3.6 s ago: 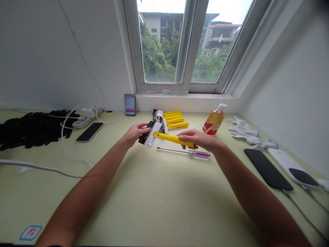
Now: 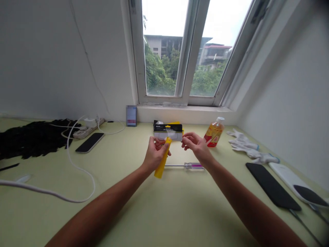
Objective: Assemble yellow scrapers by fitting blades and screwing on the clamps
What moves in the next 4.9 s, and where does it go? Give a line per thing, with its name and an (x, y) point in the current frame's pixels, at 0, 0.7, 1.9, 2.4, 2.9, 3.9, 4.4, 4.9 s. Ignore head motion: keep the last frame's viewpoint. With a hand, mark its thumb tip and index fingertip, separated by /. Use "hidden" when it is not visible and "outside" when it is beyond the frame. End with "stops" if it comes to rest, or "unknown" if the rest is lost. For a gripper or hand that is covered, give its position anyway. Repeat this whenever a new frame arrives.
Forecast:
yellow scraper: (164, 155) (166, 154) (194, 132) (190, 136) (193, 138) (169, 159) (164, 176) (156, 182)
black and white cardboard sleeve: (168, 132) (174, 142) (176, 143) (172, 152) (154, 145) (132, 147) stops
purple-handled screwdriver: (184, 166) (184, 166) (184, 166) (184, 166) (184, 166) (184, 166) (209, 151) (187, 151)
metal scraper blade: hidden (175, 126) (213, 114) (204, 116) (205, 117) (183, 151) (184, 174) (176, 183)
yellow clamp plate: hidden hidden hidden hidden hidden (180, 152) (179, 173) (172, 184)
left hand: (169, 142)/(159, 143) (173, 146)/(161, 127) (171, 154)/(171, 154) (164, 159)/(171, 158) (150, 142)/(146, 146) (167, 170)/(166, 167) (158, 180)/(161, 176) (155, 187)/(167, 181)
right hand: (182, 138)/(182, 138) (186, 136)/(183, 141) (219, 118)/(216, 123) (211, 122)/(208, 126) (212, 123)/(210, 127) (192, 156)/(188, 148) (225, 147)/(223, 144) (211, 129)/(204, 130)

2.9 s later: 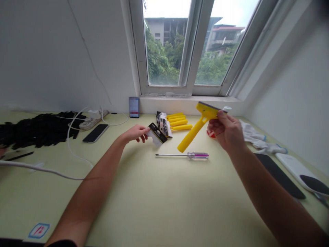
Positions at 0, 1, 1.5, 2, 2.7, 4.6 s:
yellow scraper: (197, 128) (172, 149) (167, 164) (160, 170) stops
black and white cardboard sleeve: (157, 135) (136, 137) stops
purple-handled screwdriver: (187, 156) (187, 156) (214, 141) (193, 138) (189, 141) (190, 139)
metal scraper blade: (211, 106) (186, 141) (185, 163) (177, 171) stops
yellow clamp plate: hidden (182, 142) (181, 163) (174, 172) stops
left hand: (152, 132)/(149, 137) (170, 158)/(169, 156) (161, 168)/(164, 164) (158, 174)/(169, 169) stops
right hand: (219, 112)/(215, 117) (195, 146)/(191, 139) (231, 137)/(228, 134) (218, 117)/(210, 119) (197, 123)/(200, 123) (190, 122)/(199, 122)

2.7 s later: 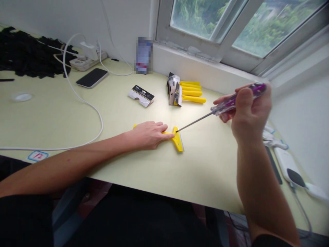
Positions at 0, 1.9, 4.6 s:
purple-handled screwdriver: (218, 110) (215, 110) (216, 126)
right hand: (247, 88)/(242, 91) (230, 86)/(233, 93) (246, 114)/(242, 107)

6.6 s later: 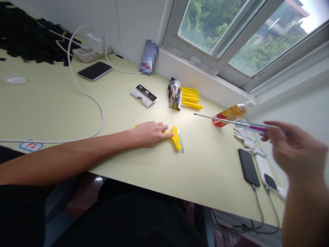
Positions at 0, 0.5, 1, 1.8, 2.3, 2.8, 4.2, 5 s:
yellow scraper: (163, 134) (163, 127) (165, 131) (166, 129) (165, 127) (162, 122) stops
purple-handled screwdriver: (236, 123) (210, 137) (211, 137) (211, 137) (211, 137) (219, 129) (212, 115) (203, 101)
yellow clamp plate: (176, 138) (176, 138) (187, 136) (189, 137) (183, 135) (173, 128) stops
left hand: (161, 137)/(173, 135) (160, 133)/(172, 129) (161, 135)/(175, 133) (164, 132)/(177, 133) (162, 130)/(175, 131) (157, 126)/(169, 124) (161, 129)/(170, 128) (160, 128)/(172, 127)
right hand: (269, 127)/(269, 121) (208, 146)/(208, 137) (183, 145)/(182, 123) (186, 154)/(189, 122) (187, 152)/(193, 121) (219, 133)/(220, 130) (215, 114)/(215, 112) (211, 85)/(218, 86)

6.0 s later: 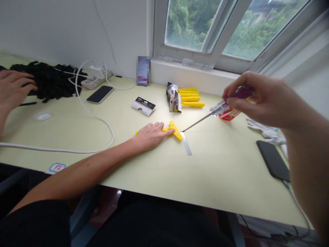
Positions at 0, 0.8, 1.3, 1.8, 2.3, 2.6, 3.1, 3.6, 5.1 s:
purple-handled screwdriver: (215, 110) (213, 112) (208, 114) (200, 114) (203, 113) (205, 113) (214, 108) (210, 114) hidden
right hand: (227, 104)/(228, 96) (226, 105)/(227, 98) (219, 101)/(224, 98) (212, 97)/(218, 98) unknown

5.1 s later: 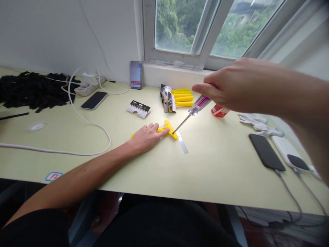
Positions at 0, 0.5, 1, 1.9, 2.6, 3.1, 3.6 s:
yellow scraper: (159, 130) (159, 130) (154, 127) (143, 129) stops
purple-handled screwdriver: hidden (195, 110) (219, 113) (219, 121) (221, 122) (223, 121) (222, 119)
left hand: (160, 135)/(169, 129) (160, 136)/(169, 129) (151, 132)/(165, 126) unknown

